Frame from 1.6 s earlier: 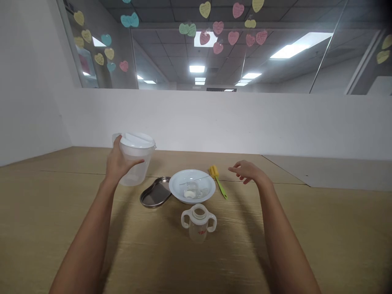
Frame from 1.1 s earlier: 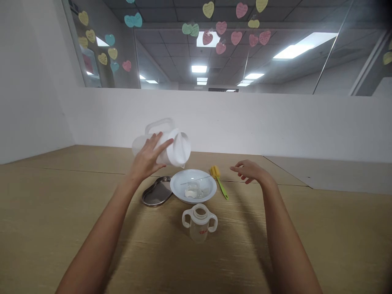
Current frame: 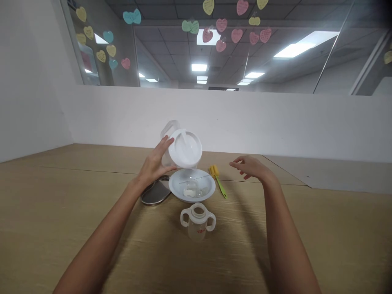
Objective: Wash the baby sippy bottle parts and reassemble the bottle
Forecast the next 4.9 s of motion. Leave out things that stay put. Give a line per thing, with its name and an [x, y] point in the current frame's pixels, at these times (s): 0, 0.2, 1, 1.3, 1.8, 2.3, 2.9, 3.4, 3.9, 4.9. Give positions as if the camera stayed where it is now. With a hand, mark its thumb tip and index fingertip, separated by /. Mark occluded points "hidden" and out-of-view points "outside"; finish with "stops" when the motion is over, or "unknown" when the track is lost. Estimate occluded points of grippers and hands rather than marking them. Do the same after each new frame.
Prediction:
translucent lidded pitcher: [180, 149] [181, 152] [187, 159] [187, 158] [171, 141] [129, 151] [132, 162] stops
yellow sponge brush with green handle: [217, 179] [217, 179] [217, 179] [217, 179] [217, 179] [217, 179] [217, 179] [217, 179] [218, 180] [224, 155]
left hand: [178, 168]/[173, 140] [177, 168]/[180, 144] [181, 175]/[190, 147] [180, 174]/[190, 147] [166, 162]/[148, 118] [135, 155]/[107, 131] [134, 159]/[110, 142] [136, 159]/[110, 141] [151, 164]/[144, 129] [196, 186]/[198, 186]
right hand: [229, 164]/[233, 166] [230, 162]/[234, 164] [236, 161]/[239, 165] [236, 161]/[239, 164] [233, 157]/[234, 161] [233, 157]/[234, 162] [233, 158]/[235, 162] [228, 163]/[231, 166] [216, 189]/[221, 190] [224, 165]/[227, 167]

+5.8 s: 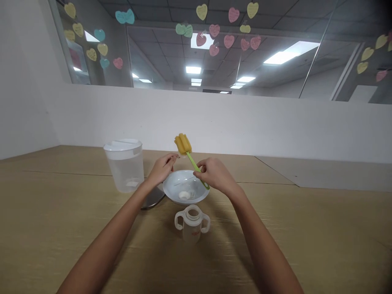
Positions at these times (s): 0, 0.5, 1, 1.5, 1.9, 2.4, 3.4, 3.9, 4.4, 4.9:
yellow sponge brush with green handle: [190, 158] [187, 160] [187, 163] [188, 162] [188, 171] [190, 175] [203, 165] [207, 161] [205, 157] [204, 162]
weighted sippy straw: [174, 159] [165, 167] [169, 158] [169, 157] [169, 159] [168, 154] hidden hidden [153, 196] [153, 196]
left hand: [176, 157]/[180, 158] [172, 153]/[172, 163] [171, 158]/[173, 159] [173, 155]/[173, 156] [171, 154]/[170, 154] [168, 147]/[168, 148] [162, 182]/[160, 186] [168, 167]/[167, 162] [193, 192]/[196, 188] [189, 195]/[195, 190]
right hand: [196, 174]/[197, 173] [196, 175]/[198, 179] [194, 176]/[195, 179] [195, 176]/[196, 179] [199, 182]/[200, 184] [200, 180]/[199, 183] [211, 172]/[212, 177] [214, 170]/[215, 175] [214, 165]/[215, 172] [213, 169]/[211, 172]

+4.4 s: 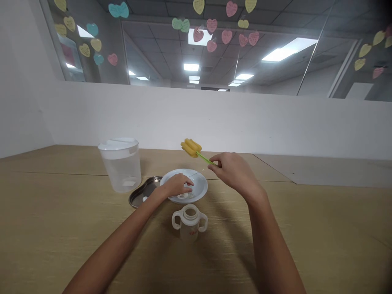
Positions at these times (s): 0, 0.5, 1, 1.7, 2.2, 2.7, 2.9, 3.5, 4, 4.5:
yellow sponge brush with green handle: [202, 156] [200, 161] [200, 162] [202, 159] [193, 148] [194, 147] [194, 146] [184, 159] [181, 165] [184, 159]
clear bottle cap: hidden hidden hidden [185, 184] [184, 170] [179, 155] [155, 147] [167, 156] [168, 162] [167, 153]
left hand: [191, 191]/[193, 187] [187, 194]/[192, 189] [184, 193]/[191, 189] [183, 181]/[187, 182] [180, 160]/[185, 158] [181, 161]/[175, 145] [154, 146]/[158, 142] [165, 154]/[167, 152] [169, 154]/[170, 156] [171, 158]/[170, 145]
right hand: [211, 164]/[212, 171] [210, 168]/[208, 171] [210, 168]/[211, 173] [211, 168]/[212, 171] [193, 157]/[193, 157] unknown

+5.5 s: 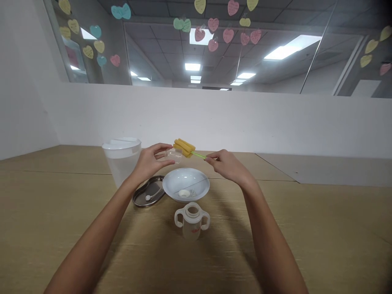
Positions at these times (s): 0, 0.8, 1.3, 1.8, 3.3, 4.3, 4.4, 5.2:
yellow sponge brush with green handle: [196, 154] [193, 163] [198, 154] [203, 157] [205, 157] [204, 158] [206, 157] [195, 157]
clear bottle cap: [173, 155] [167, 155] [175, 156] [154, 167] [156, 181] stops
clear silicone nipple: [192, 193] [192, 193] [192, 193] [192, 193] [192, 193] [190, 190] [187, 179] [173, 154]
left hand: [177, 161]/[173, 149] [170, 158]/[167, 148] [177, 165]/[169, 148] [157, 167]/[155, 161] [187, 188]/[189, 186] [194, 188]/[191, 188] [191, 181]/[189, 181] [177, 153]/[174, 151]
right hand: [209, 160]/[219, 164] [212, 166]/[218, 179] [211, 161]/[216, 172] [218, 161]/[218, 173] [220, 161]/[218, 169] [220, 162]/[223, 173] [221, 161]/[221, 171] [206, 161]/[210, 173]

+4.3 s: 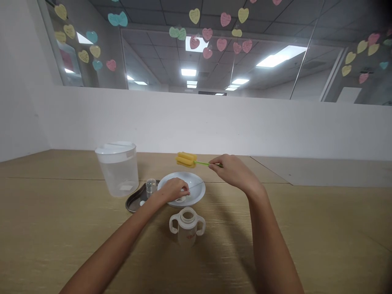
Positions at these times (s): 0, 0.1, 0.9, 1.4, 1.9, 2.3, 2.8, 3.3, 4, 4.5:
yellow sponge brush with green handle: [199, 163] [201, 161] [190, 161] [191, 162] [190, 164] [199, 166] [188, 158] [190, 158] [190, 160] [191, 154]
clear silicone nipple: [186, 194] [182, 184] [167, 159] [168, 162] [168, 161] [166, 156] [169, 157] [170, 157] [178, 161] [178, 161]
left hand: [189, 193]/[187, 193] [187, 185]/[185, 185] [172, 157]/[170, 155] [173, 158]/[173, 164] [168, 157]/[170, 166] [166, 154]/[166, 160] [172, 159]/[171, 156] [170, 160]/[176, 156] [172, 166]/[182, 165] [174, 166]/[181, 164]
right hand: [214, 166]/[218, 177] [216, 165]/[216, 175] [201, 166]/[204, 177] [202, 166]/[205, 177] [202, 168]/[206, 179] [210, 167]/[210, 177] [197, 164]/[197, 171] [198, 164]/[199, 172] [198, 165]/[198, 172] [199, 161]/[198, 168]

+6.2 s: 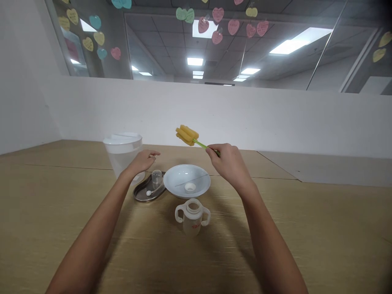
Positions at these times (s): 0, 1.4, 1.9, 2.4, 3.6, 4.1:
yellow sponge brush with green handle: [199, 143] [203, 143] [203, 143] [207, 141] [197, 152] [196, 151]
clear silicone nipple: [153, 157] [152, 186] [152, 186] [152, 186] hidden hidden
white screw ring: [190, 187] [189, 186] [190, 187] [183, 157] [179, 148] [177, 145]
left hand: [153, 158]/[159, 155] [189, 186]/[191, 184] [188, 193]/[189, 191] [182, 157]/[185, 159] [184, 154]/[178, 143] [179, 151]/[173, 143]
right hand: [210, 151]/[208, 161] [214, 149]/[210, 157] [214, 150]/[209, 157] [217, 148]/[213, 153] [207, 157]/[208, 168] [204, 158]/[205, 167]

